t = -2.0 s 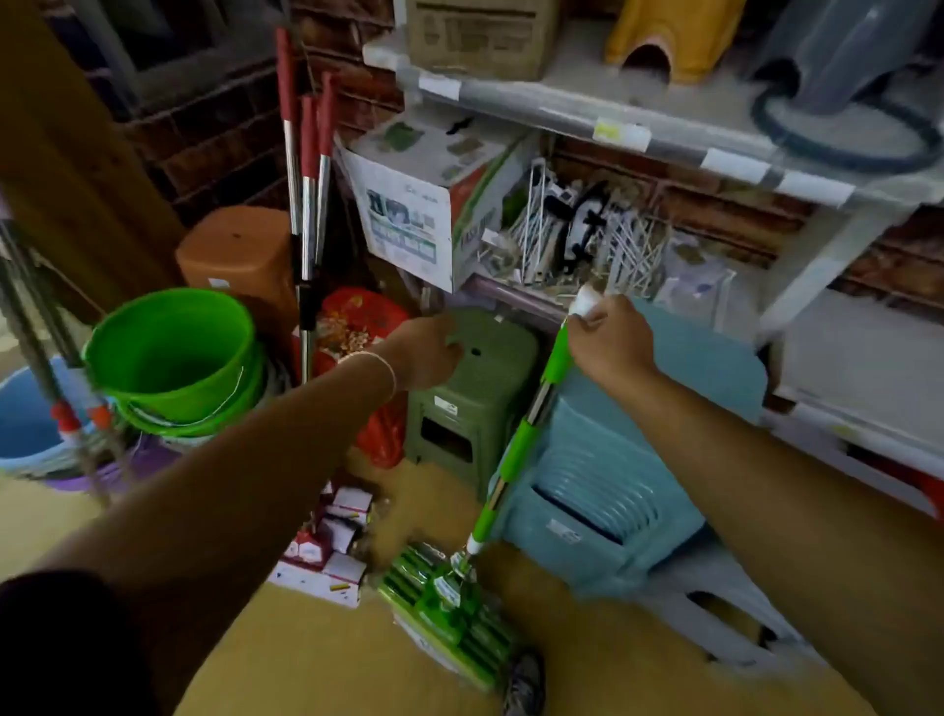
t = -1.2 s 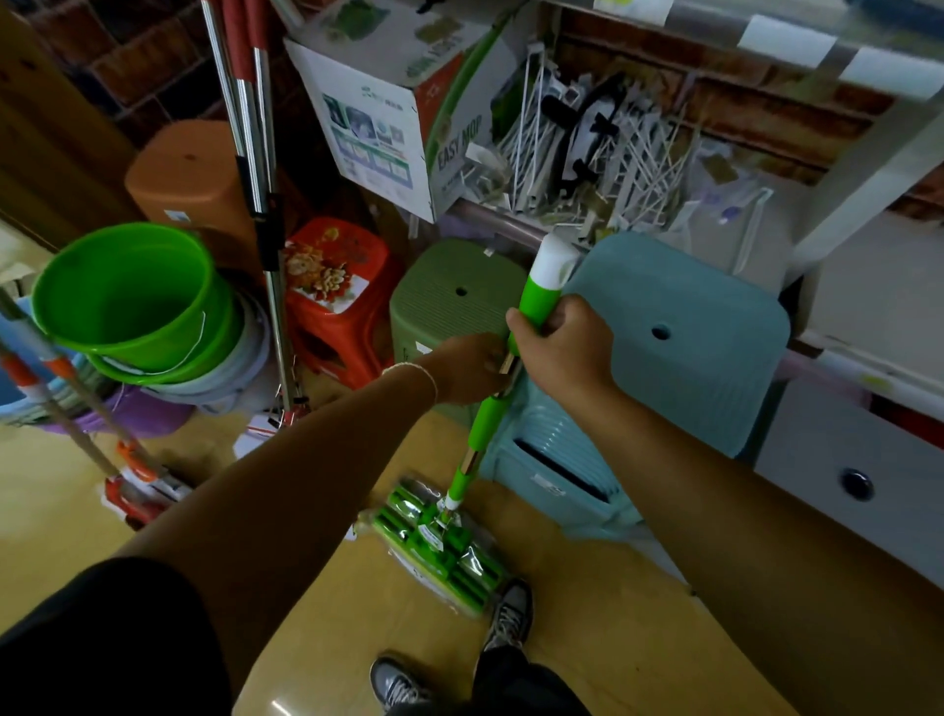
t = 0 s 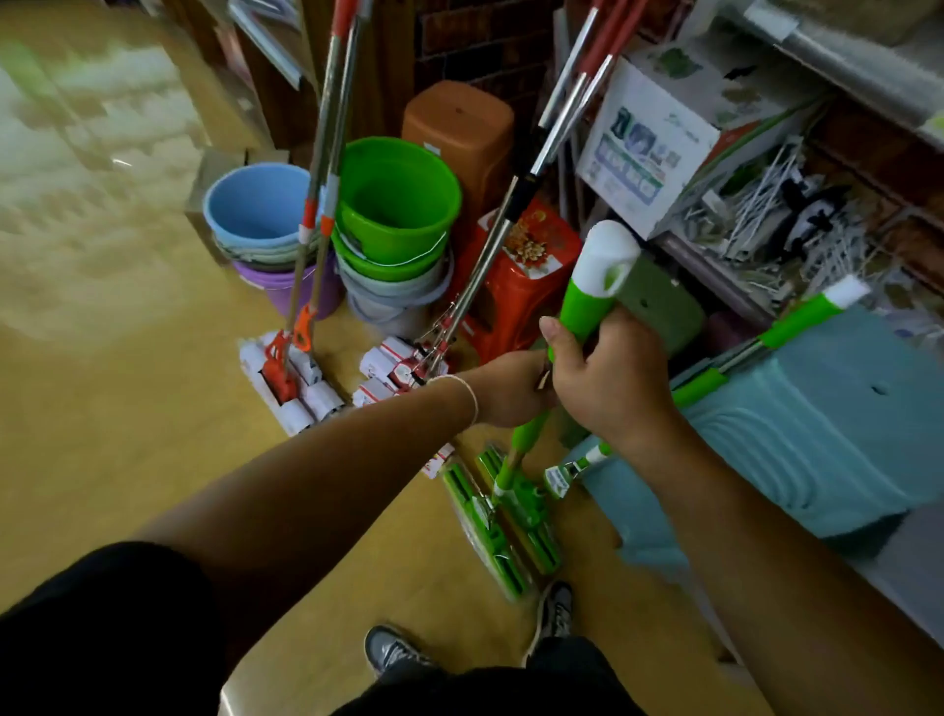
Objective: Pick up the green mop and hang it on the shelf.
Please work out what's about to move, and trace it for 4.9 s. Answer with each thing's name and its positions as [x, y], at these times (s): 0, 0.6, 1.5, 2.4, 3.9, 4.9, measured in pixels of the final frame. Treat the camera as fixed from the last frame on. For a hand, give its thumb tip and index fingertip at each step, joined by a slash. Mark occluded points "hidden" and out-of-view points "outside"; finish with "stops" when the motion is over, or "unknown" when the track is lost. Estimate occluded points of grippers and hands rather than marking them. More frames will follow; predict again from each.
green sponge mop: [527, 433] [282, 444] outside outside outside hidden
left hand: [546, 392]/[551, 390] [307, 375]/[312, 380] outside outside outside unknown
right hand: [543, 315]/[572, 327] [170, 266]/[242, 265] unknown

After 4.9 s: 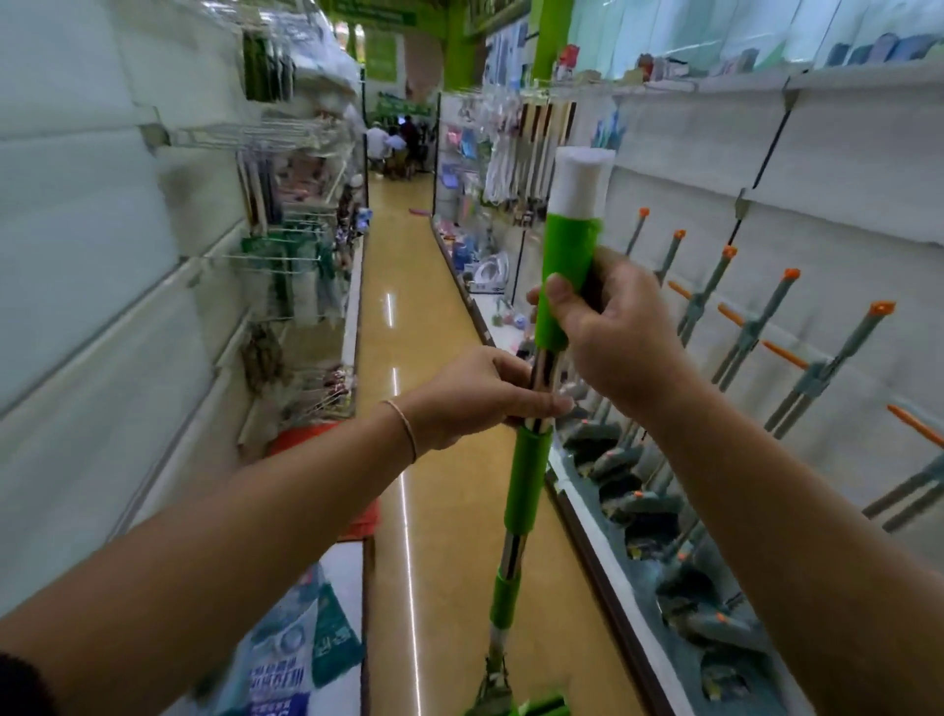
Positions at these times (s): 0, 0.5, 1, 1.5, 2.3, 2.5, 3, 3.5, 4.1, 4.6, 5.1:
green sponge mop: [527, 478] [430, 388] [340, 386] [215, 425] [74, 310] [60, 241] [59, 173] outside outside outside outside
left hand: [565, 407]/[548, 407] [444, 317]/[431, 325] [324, 307]/[320, 319] [181, 306]/[171, 340] outside outside outside outside outside outside outside
right hand: [544, 278]/[542, 268] [410, 215]/[408, 218] [271, 216]/[272, 217] [77, 180]/[66, 176] outside outside unknown

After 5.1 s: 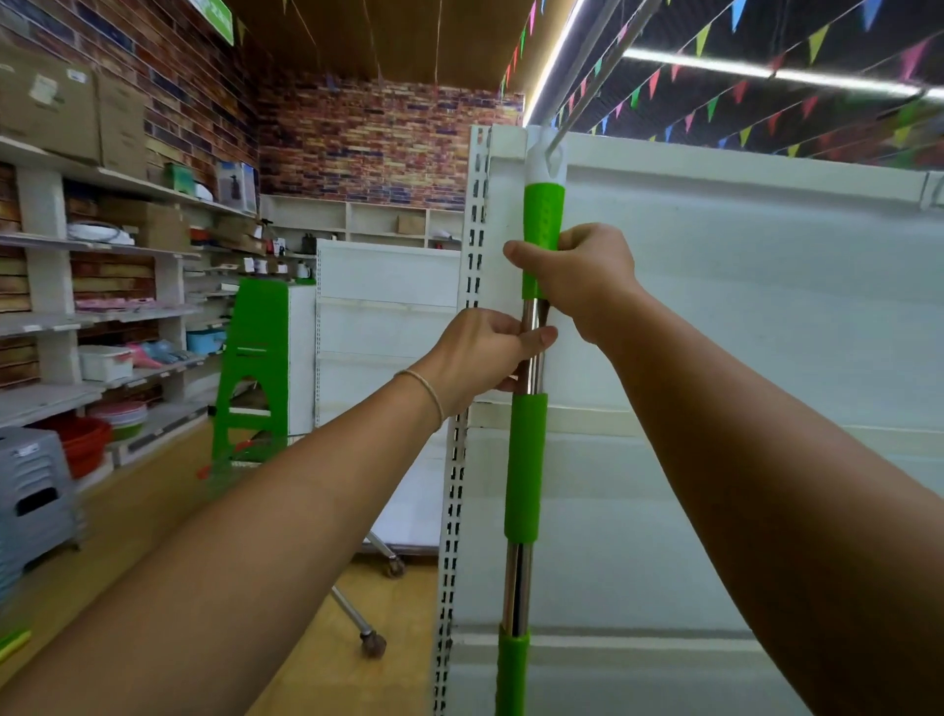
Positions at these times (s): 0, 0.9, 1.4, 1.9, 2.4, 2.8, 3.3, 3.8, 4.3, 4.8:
left hand: [549, 329]/[531, 356] [292, 485]/[299, 473] outside/[10, 523] outside outside outside outside outside outside outside
right hand: [503, 242]/[537, 259] [324, 439]/[346, 417] [111, 470]/[135, 457] outside outside/[17, 425] [54, 390]/[77, 382] [58, 382]/[76, 375] [42, 354]/[57, 349] [47, 356]/[57, 353] [68, 354]/[76, 354]

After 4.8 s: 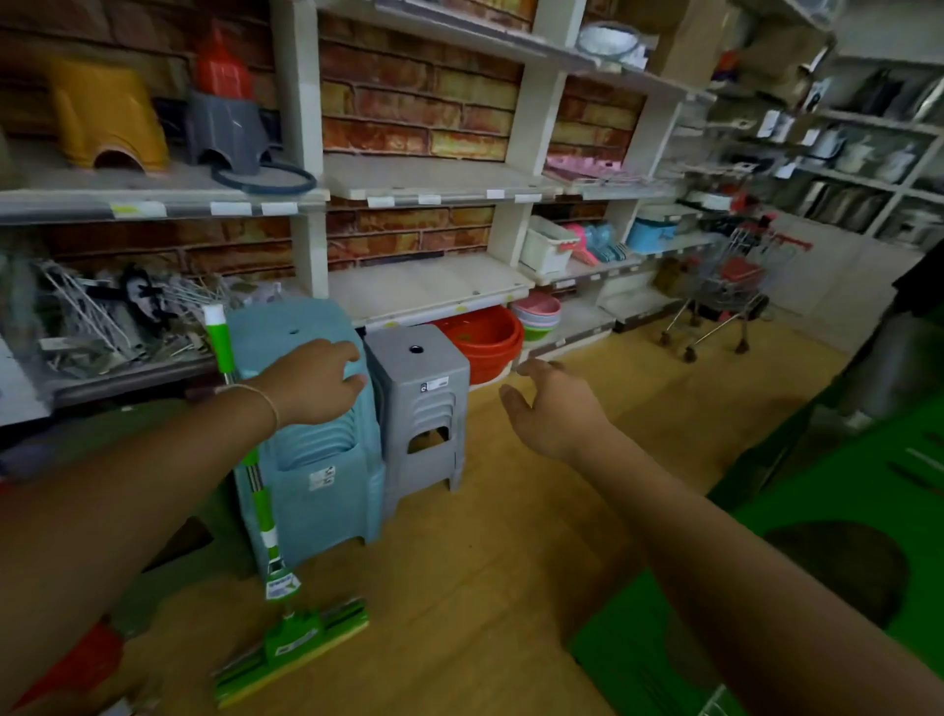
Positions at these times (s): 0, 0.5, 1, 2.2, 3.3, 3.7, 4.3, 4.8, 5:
green sponge mop: [261, 502] [261, 502] [261, 502] [253, 440] [184, 551] outside hidden hidden hidden
left hand: [364, 376]/[353, 355] [303, 327]/[292, 310] [199, 340]/[193, 323] [235, 395]/[209, 393] [142, 491]/[131, 506] outside unknown
right hand: [504, 387]/[521, 376] [393, 325]/[409, 313] [267, 320]/[283, 311] [214, 340]/[222, 337] [2, 469]/outside outside unknown

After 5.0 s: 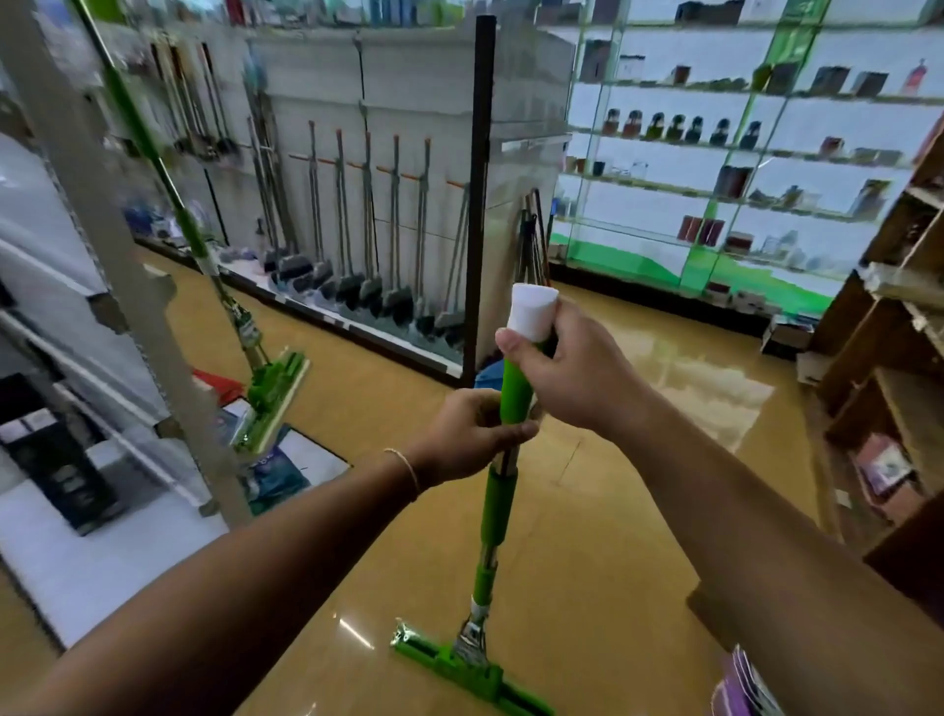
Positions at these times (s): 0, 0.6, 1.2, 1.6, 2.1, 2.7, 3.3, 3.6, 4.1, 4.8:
green sponge mop: [499, 505] [444, 384] [410, 311] [408, 276] [393, 242] [367, 221] [325, 213] [319, 203] [316, 185] [284, 146]
left hand: [533, 425]/[528, 427] [460, 316]/[456, 315] [418, 242]/[415, 247] [420, 209]/[415, 215] [395, 183]/[393, 186] [360, 164]/[360, 170] [320, 157]/[318, 166] [311, 153]/[303, 158] [297, 128]/[294, 131] [255, 71]/[243, 78]
right hand: [497, 329]/[517, 313] [424, 244]/[433, 235] [388, 179]/[394, 176] [399, 168]/[402, 165] [378, 144]/[380, 143] [344, 130]/[343, 127] [301, 124]/[301, 123] [296, 117]/[292, 124] [283, 82]/[275, 82] [246, 15]/[252, 23]

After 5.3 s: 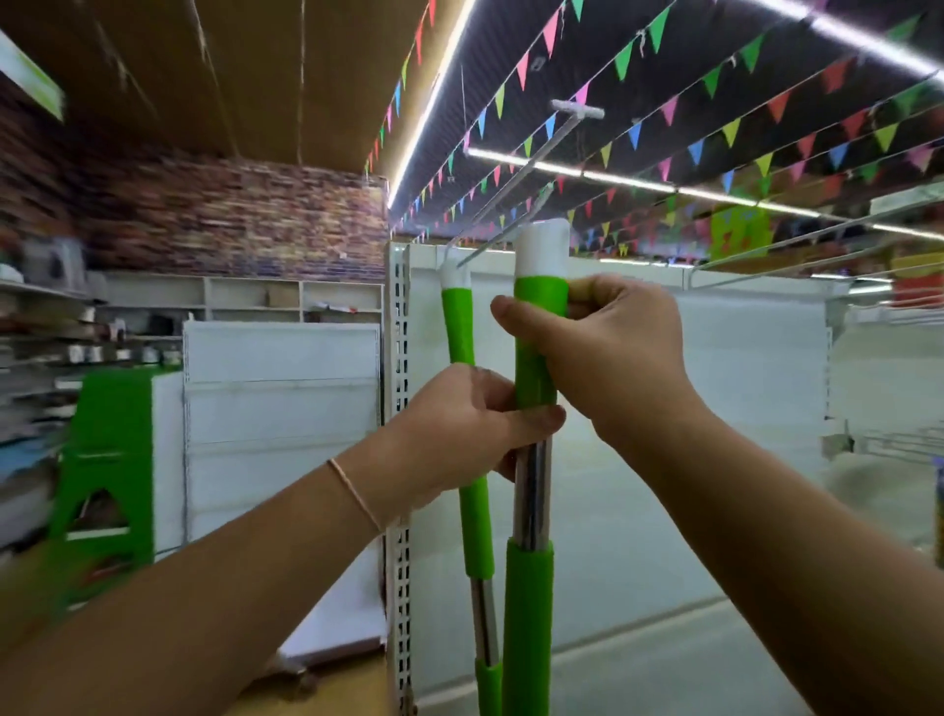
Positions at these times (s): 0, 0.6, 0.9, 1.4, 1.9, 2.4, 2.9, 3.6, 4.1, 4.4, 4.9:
green sponge mop: [528, 627] [571, 572] [567, 561] [552, 552] [544, 528] [529, 530] [488, 537] [470, 518] [462, 521] [452, 531] [381, 562]
left hand: [557, 411]/[544, 434] [562, 367]/[557, 380] [561, 362]/[558, 380] [547, 365]/[549, 382] [530, 351]/[545, 366] [515, 357]/[532, 369] [487, 372]/[488, 384] [468, 361]/[452, 391] [465, 421]/[467, 441] [361, 520]/[356, 533] outside
right hand: [496, 300]/[528, 308] [503, 233]/[556, 244] [507, 231]/[558, 239] [499, 251]/[550, 253] [496, 235]/[558, 232] [485, 245]/[547, 237] [451, 292]/[502, 291] [438, 302]/[478, 301] [441, 327]/[476, 340] [439, 393]/[471, 386] [95, 526]/[148, 491]

